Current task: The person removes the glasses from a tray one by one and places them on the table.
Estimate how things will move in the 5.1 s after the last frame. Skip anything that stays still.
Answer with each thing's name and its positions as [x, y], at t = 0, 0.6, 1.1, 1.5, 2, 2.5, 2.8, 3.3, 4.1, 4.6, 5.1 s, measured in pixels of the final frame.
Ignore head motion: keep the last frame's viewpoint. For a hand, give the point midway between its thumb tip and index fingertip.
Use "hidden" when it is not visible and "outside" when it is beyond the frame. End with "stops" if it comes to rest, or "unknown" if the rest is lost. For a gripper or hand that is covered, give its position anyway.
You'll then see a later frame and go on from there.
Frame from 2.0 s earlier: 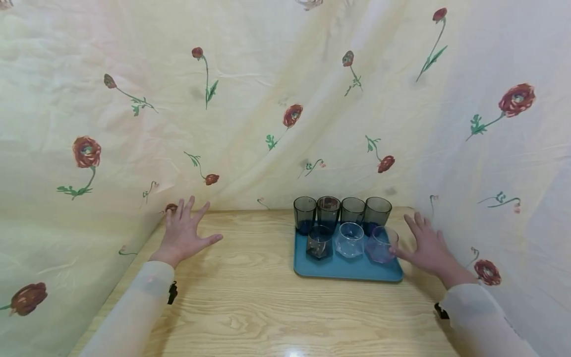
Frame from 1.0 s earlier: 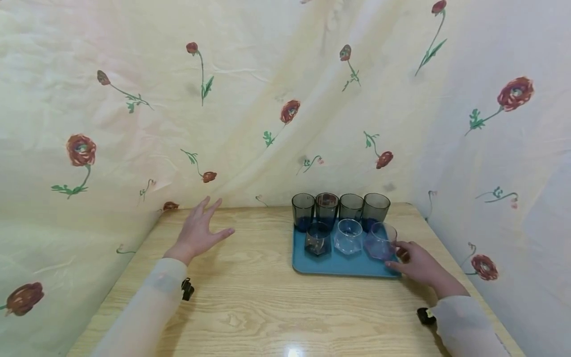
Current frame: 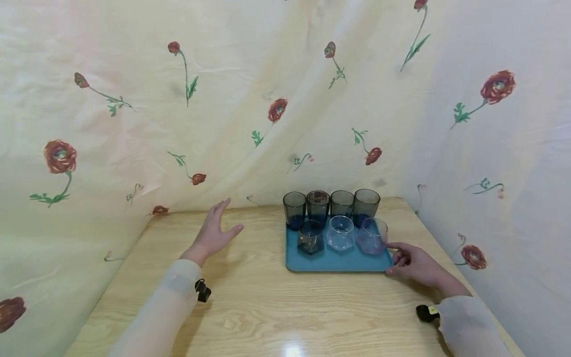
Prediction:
tall smoky gray glass: [294, 210] [294, 210] [294, 210] [294, 210] [294, 210] [295, 210] [294, 209] [292, 209] [282, 207] [269, 207] [249, 209]
left hand: [246, 211] [254, 210] [268, 207] [284, 202] [296, 202] [302, 204] [302, 203] [299, 202] [288, 200] [276, 200] [255, 203]

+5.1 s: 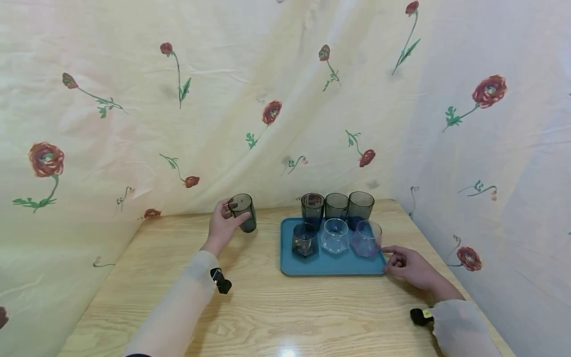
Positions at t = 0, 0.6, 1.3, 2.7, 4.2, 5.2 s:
tall smoky gray glass: [244, 212] [223, 216] [198, 222] [177, 226] stops
left hand: [250, 205] [229, 210] [204, 214] [180, 218] [182, 199] [277, 192]

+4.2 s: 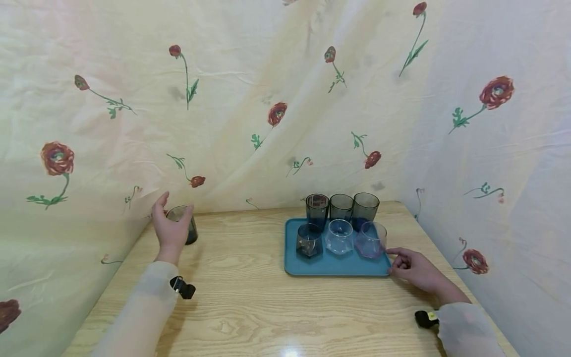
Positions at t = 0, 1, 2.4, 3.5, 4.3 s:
left hand: [188, 198] [282, 192] [322, 202] [326, 205] [319, 206]

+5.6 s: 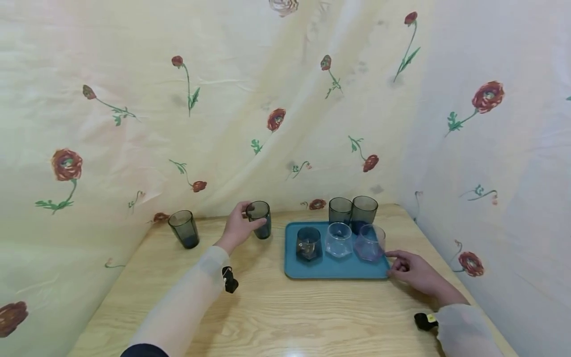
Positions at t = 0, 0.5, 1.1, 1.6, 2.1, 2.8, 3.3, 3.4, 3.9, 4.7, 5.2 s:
tall smoky gray glass: [260, 219] [236, 222] [223, 226] [216, 227] stops
left hand: [268, 211] [244, 212] [229, 215] [222, 216] [221, 216] [219, 216] [219, 214] [220, 212] [230, 198] [262, 186] [284, 186]

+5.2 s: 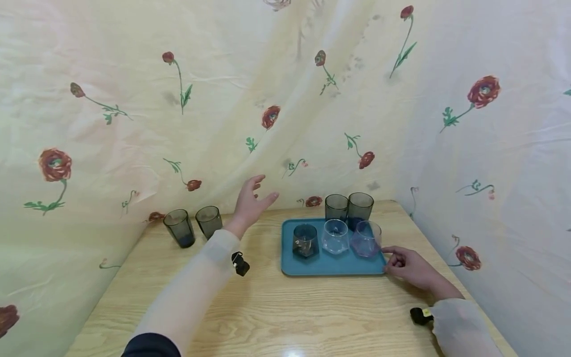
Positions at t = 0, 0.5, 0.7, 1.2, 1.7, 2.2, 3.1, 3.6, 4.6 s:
tall smoky gray glass: [335, 210] [335, 210] [335, 210] [335, 210] [335, 210] [335, 210] [336, 210] [334, 210] [298, 204]
left hand: [280, 184] [308, 190] [317, 194] [336, 200] [342, 201] [344, 201] [346, 203] [344, 203] [306, 195]

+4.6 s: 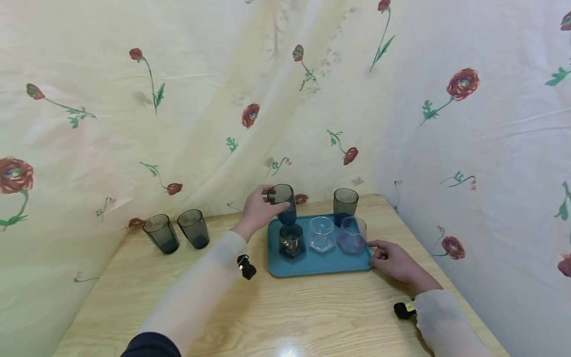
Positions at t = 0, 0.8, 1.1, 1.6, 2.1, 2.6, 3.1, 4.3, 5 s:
tall smoky gray glass: [283, 203] [235, 233] [220, 239] [212, 242] [217, 234] [220, 228] stops
left hand: [290, 194] [242, 224] [228, 228] [219, 231] [223, 223] [225, 218] [225, 215] [223, 215] [219, 205]
right hand: [377, 251] [375, 249] [372, 249] [366, 252] stops

